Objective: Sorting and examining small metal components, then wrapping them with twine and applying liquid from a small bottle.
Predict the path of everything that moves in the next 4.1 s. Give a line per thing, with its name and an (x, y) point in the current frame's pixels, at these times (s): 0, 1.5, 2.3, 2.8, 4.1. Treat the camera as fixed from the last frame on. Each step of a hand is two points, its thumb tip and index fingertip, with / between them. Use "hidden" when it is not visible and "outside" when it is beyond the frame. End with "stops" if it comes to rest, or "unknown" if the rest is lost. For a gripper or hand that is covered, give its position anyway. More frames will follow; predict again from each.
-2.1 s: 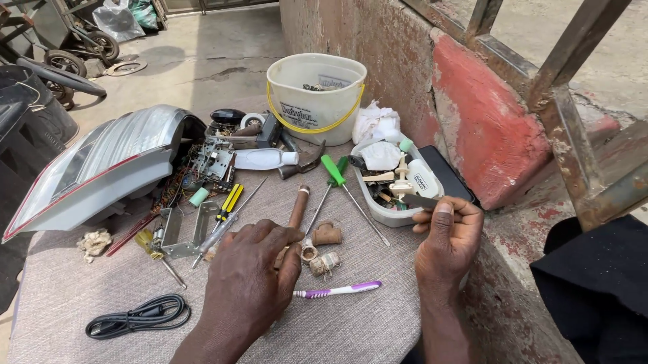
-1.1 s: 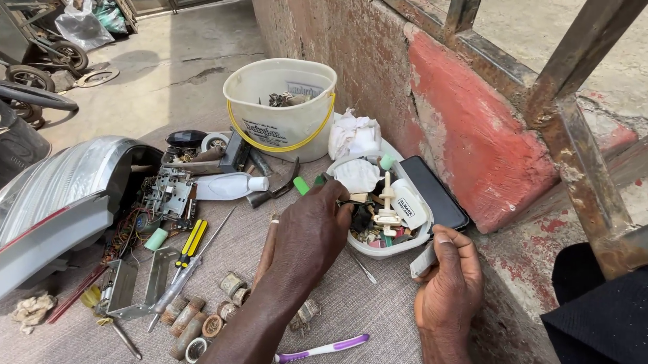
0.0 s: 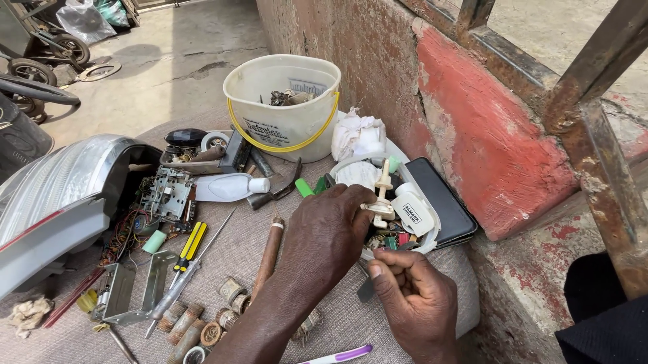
flat gray metal strip: (368, 290) (341, 301) (423, 242) hidden hidden
left hand: (368, 212)/(369, 203) (390, 223)/(373, 223) (382, 222)/(380, 227) (383, 221)/(381, 227) outside/(263, 363)
right hand: (377, 267)/(380, 257) (345, 286)/(357, 295) (447, 250)/(451, 241) (427, 253)/(425, 237) (336, 326)/(321, 313)

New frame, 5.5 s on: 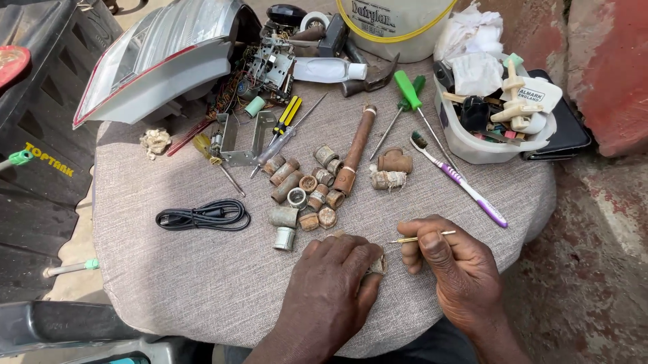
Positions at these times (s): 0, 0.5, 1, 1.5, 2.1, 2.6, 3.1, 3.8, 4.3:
clear plastic bottle with white cap: (328, 70) (328, 70) (328, 70) (328, 70) (348, 62) (427, 179) (437, 182) (447, 242) (424, 254)
short threaded metal pipe fitting: (376, 265) (385, 260) (401, 249) (396, 261) hidden hidden (401, 272) hidden hidden
thin brass pin tool: (420, 238) (418, 228) (437, 225) hidden hidden hidden hidden hidden hidden
left hand: (379, 276)/(380, 253) (391, 275)/(386, 248) (407, 259)/(396, 252) (400, 264)/(396, 255) (408, 264)/(399, 257) (401, 274)/(400, 269) (400, 284)/(403, 263) (430, 231)/(411, 180) (394, 231)/(384, 196)
right hand: (427, 234)/(402, 232) (427, 227)/(409, 211) (421, 223)/(408, 207) (388, 43)/(373, 38) (369, 55)/(367, 25) (451, 157)/(437, 111) (409, 203)/(421, 161) (454, 243)/(426, 221) (425, 253)/(402, 232)

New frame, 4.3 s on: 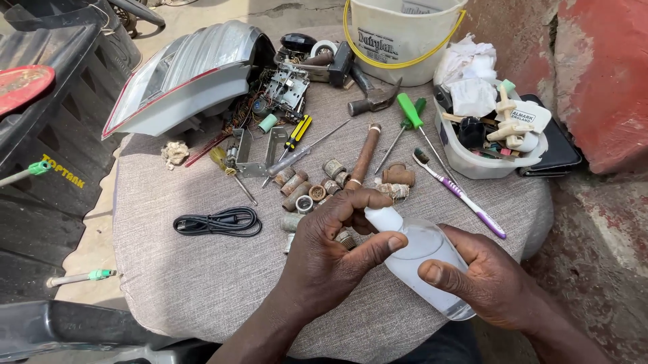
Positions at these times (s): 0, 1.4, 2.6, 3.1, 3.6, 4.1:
clear plastic bottle with white cap: (423, 261) (496, 239) (491, 247) stops
left hand: (396, 236)/(387, 205) (401, 237)/(404, 215) (415, 251)/(409, 216) (413, 252)/(410, 224) (414, 253)/(412, 226) (415, 254)/(402, 225)
right hand: (424, 261)/(403, 243) (507, 262)/(501, 224) (505, 273)/(490, 229) (510, 274)/(497, 226) (505, 280)/(492, 230) (504, 278)/(490, 230)

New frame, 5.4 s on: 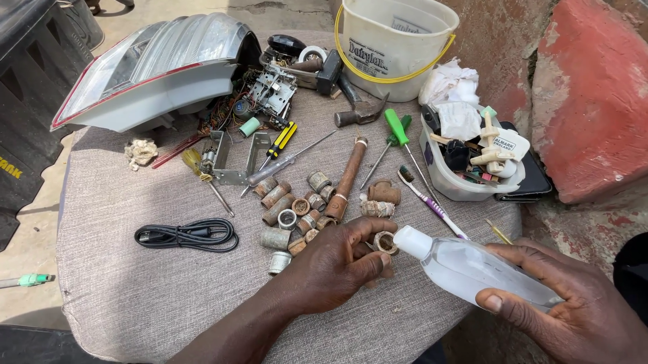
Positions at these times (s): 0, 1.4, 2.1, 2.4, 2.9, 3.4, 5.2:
clear plastic bottle with white cap: (472, 270) (413, 234) (419, 236) stops
short threaded metal pipe fitting: (385, 243) (360, 279) (355, 292) (362, 289) (371, 308) (365, 307) hidden
thin brass pin tool: (498, 232) hidden (519, 236) (528, 251) (463, 281) (406, 308) hidden
left hand: (390, 259)/(401, 230) (374, 298)/(368, 267) (371, 308)/(362, 275) (376, 305)/(371, 273) (374, 330)/(374, 292) (370, 325)/(368, 294) (339, 136)/(343, 101)
right hand: (485, 299)/(476, 254) (407, 265)/(426, 213) (491, 245)/(492, 219) (525, 252)/(511, 223) (455, 307)/(430, 278) (416, 315)/(394, 300) (427, 297)/(425, 288)

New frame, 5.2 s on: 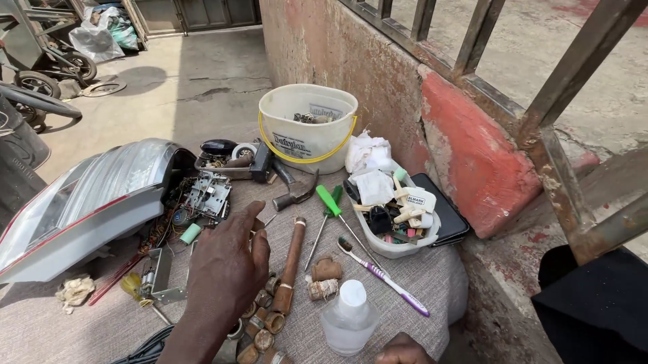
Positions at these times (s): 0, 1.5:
left hand: (261, 234)/(260, 200) (271, 271)/(284, 252)
right hand: outside/(379, 358) (414, 282)/(409, 270)

